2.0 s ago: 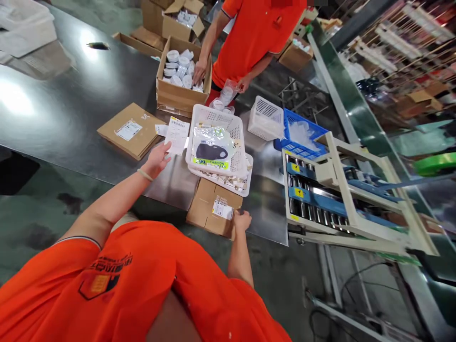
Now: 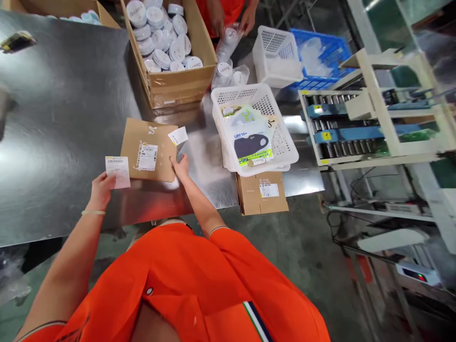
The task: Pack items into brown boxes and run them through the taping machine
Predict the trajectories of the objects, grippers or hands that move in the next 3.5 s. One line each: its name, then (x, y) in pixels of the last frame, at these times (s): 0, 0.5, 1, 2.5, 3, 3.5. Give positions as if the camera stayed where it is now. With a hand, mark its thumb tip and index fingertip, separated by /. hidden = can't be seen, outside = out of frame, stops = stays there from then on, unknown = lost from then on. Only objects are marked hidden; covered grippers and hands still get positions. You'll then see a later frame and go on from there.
stack of flat boxes with label and tag: (150, 150) (158, 152) stops
white paper slip: (118, 172) (148, 172) (58, 130) outside hidden hidden
left hand: (120, 172)/(116, 173) (151, 169)/(145, 171) (59, 136)/(60, 134) outside unknown
right hand: (171, 158)/(178, 155) (175, 158)/(177, 155) (105, 146)/(111, 150) outside (71, 171)/(76, 172) (152, 223)/(154, 221)

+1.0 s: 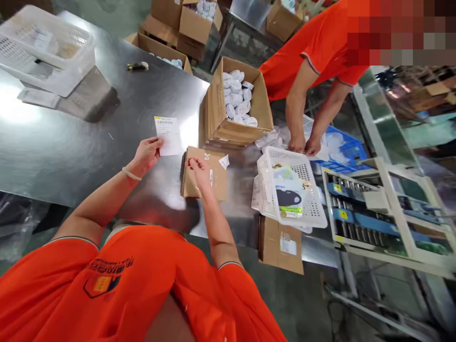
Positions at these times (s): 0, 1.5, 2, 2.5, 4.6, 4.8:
white paper slip: (167, 136) (66, 84) hidden hidden hidden hidden
left hand: (167, 140)/(165, 139) (57, 93)/(56, 92) unknown
right hand: (189, 158)/(187, 161) (118, 78)/(120, 84) (148, 164)/(150, 166) (185, 234)/(187, 233) (379, 263)/(370, 256) (381, 266)/(373, 254)

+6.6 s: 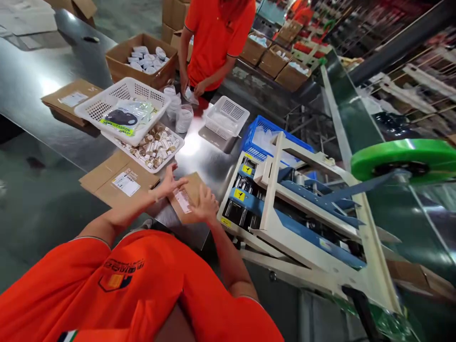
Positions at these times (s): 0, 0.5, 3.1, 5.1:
small brown cardboard box: (188, 198) (189, 193) (194, 181) (195, 184)
packaged black face mask: (125, 117) (125, 117) (125, 117) (193, 185)
bagged white round containers: (184, 119) (184, 119) (178, 158) hidden
left hand: (187, 185)/(177, 165) (178, 190)/(190, 170) (194, 195)/(193, 182) (190, 186)/(185, 181)
right hand: (189, 206)/(202, 186) (182, 222)/(177, 217) (180, 159)/(178, 159) (190, 192)/(192, 189)

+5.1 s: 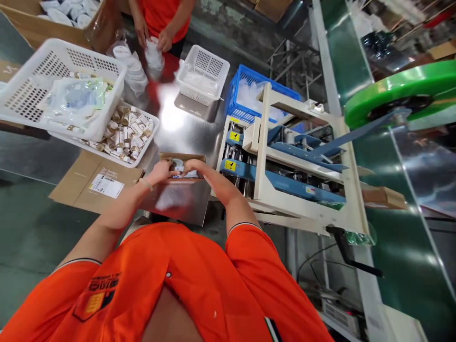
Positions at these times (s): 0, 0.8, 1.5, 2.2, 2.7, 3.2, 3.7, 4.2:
small brown cardboard box: (182, 169) (181, 167) (202, 151) (250, 147) hidden hidden hidden hidden
small brown cardboard box: hidden hidden hidden hidden (106, 185) (135, 195) (187, 175) (188, 169)
left hand: (178, 171)/(172, 167) (181, 167)/(168, 158) (197, 162)/(187, 143) (213, 160)/(214, 151) (82, 180)/(77, 184) (114, 191)/(104, 197) (160, 168)/(154, 170) (178, 154)/(166, 166)
right hand: (179, 177)/(181, 173) (184, 168)/(189, 146) (197, 183)/(207, 177) (201, 186)/(203, 183) (137, 191)/(138, 192) (158, 180)/(164, 181) (216, 173)/(218, 168) (205, 182)/(200, 174)

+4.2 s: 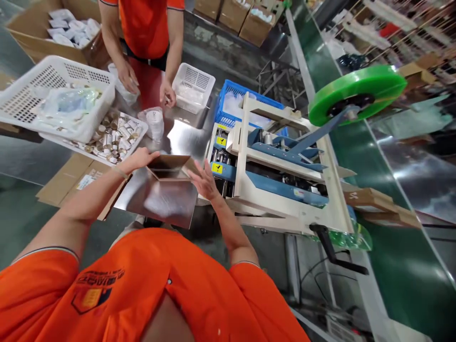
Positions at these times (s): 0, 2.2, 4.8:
small brown cardboard box: (172, 168) (161, 171) (158, 173)
bagged white round containers: (155, 123) (147, 119) hidden
left hand: (161, 153)/(150, 164) (155, 184)/(158, 160) (166, 184)/(161, 168)
right hand: (188, 181)/(183, 173) (151, 135)/(153, 128) (92, 101)/(91, 100)

